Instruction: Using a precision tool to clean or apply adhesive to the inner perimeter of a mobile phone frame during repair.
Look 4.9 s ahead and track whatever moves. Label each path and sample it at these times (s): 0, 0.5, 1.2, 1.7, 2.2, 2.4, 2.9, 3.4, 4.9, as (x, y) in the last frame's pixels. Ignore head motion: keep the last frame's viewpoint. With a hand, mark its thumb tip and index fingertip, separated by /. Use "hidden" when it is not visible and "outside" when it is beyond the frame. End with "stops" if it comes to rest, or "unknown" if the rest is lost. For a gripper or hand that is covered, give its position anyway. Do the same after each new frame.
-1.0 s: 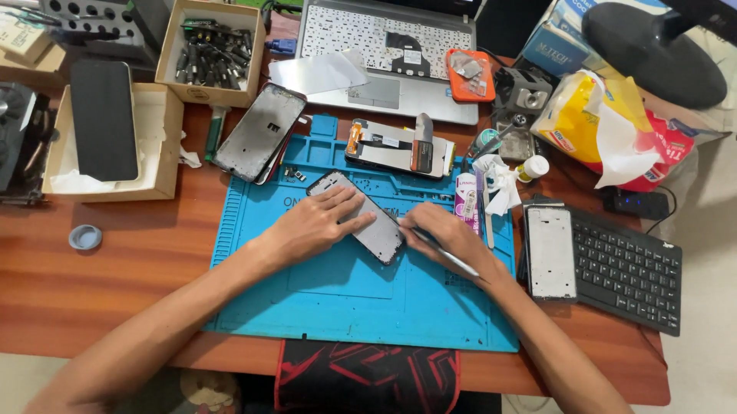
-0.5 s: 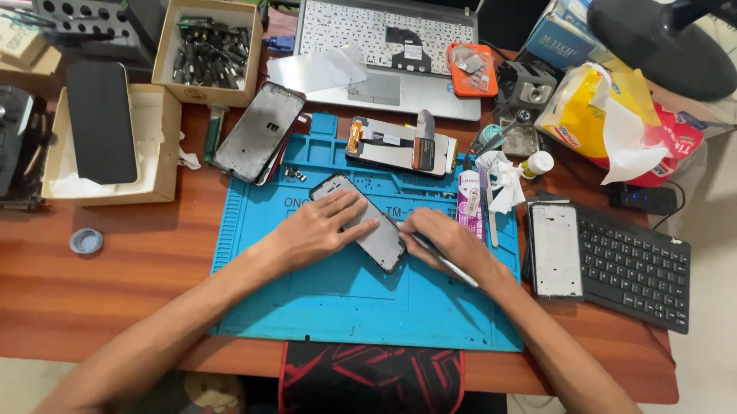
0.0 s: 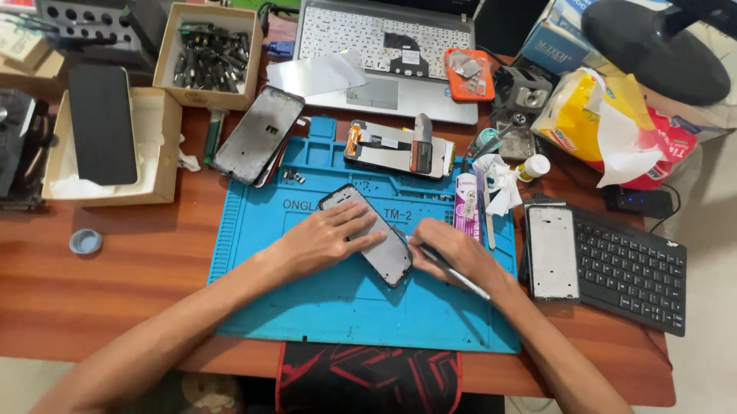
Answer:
silver precision knife: (449, 270) (438, 263) (437, 282) (427, 272) (438, 280) (425, 266) (436, 275) (444, 260) (443, 266)
right hand: (407, 252)/(413, 250) (400, 243)/(404, 243) (403, 254)/(410, 255) (395, 243)/(399, 245) (402, 250)/(411, 254) (390, 239)/(397, 239) (397, 251)/(407, 247) (411, 243)/(411, 235) (405, 249)/(413, 247)

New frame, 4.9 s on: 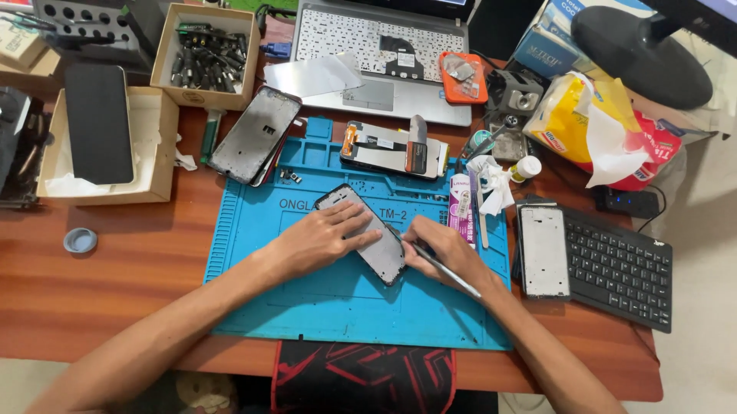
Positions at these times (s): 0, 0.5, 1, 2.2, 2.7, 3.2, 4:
black-rimmed phone frame with gray plate: (363, 233) (364, 233) (375, 235) (377, 243) (377, 245) (375, 227) (375, 232)
silver precision knife: (438, 265) (430, 258) (436, 242) (427, 248) (419, 246) (450, 240) (461, 234)
left hand: (355, 234)/(377, 235) (358, 234)/(378, 236) (376, 241)/(384, 240) (382, 256)/(390, 252) (381, 262)/(388, 256) (373, 236)/(387, 233) (368, 254)/(401, 225)
right hand: (400, 248)/(408, 246) (393, 236)/(396, 234) (391, 246)/(396, 228) (399, 223)/(399, 230) (400, 222)/(402, 229) (427, 207)/(428, 224) (428, 206)/(424, 221)

